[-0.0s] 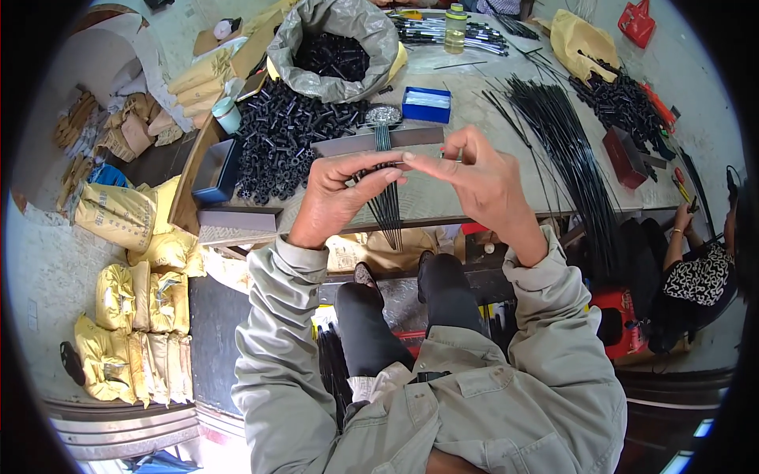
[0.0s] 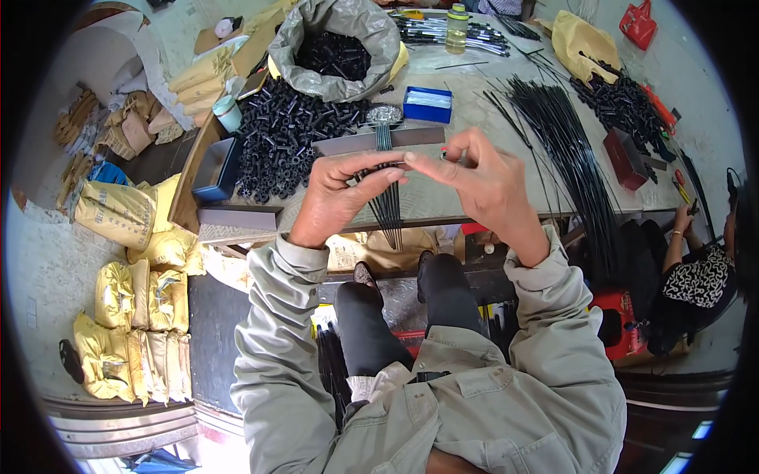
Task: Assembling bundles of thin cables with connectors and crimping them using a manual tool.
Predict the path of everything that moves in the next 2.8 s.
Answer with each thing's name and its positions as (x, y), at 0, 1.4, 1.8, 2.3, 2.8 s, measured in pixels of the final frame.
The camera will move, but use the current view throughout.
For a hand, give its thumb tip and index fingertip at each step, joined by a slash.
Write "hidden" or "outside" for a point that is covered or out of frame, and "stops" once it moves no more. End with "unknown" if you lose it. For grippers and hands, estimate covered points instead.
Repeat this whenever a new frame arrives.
bundle of thin black rods: (384, 199) (410, 238) (446, 274) (383, 270) (391, 322)
left hand: (391, 175)/(404, 156) (412, 239)/(418, 202) (371, 261)/(349, 238) (398, 323)/(398, 308) (399, 326)/(403, 324)
right hand: (449, 172)/(417, 154) (482, 297)/(488, 284) (595, 354)/(594, 324) (408, 351)/(401, 347) (412, 345)/(399, 337)

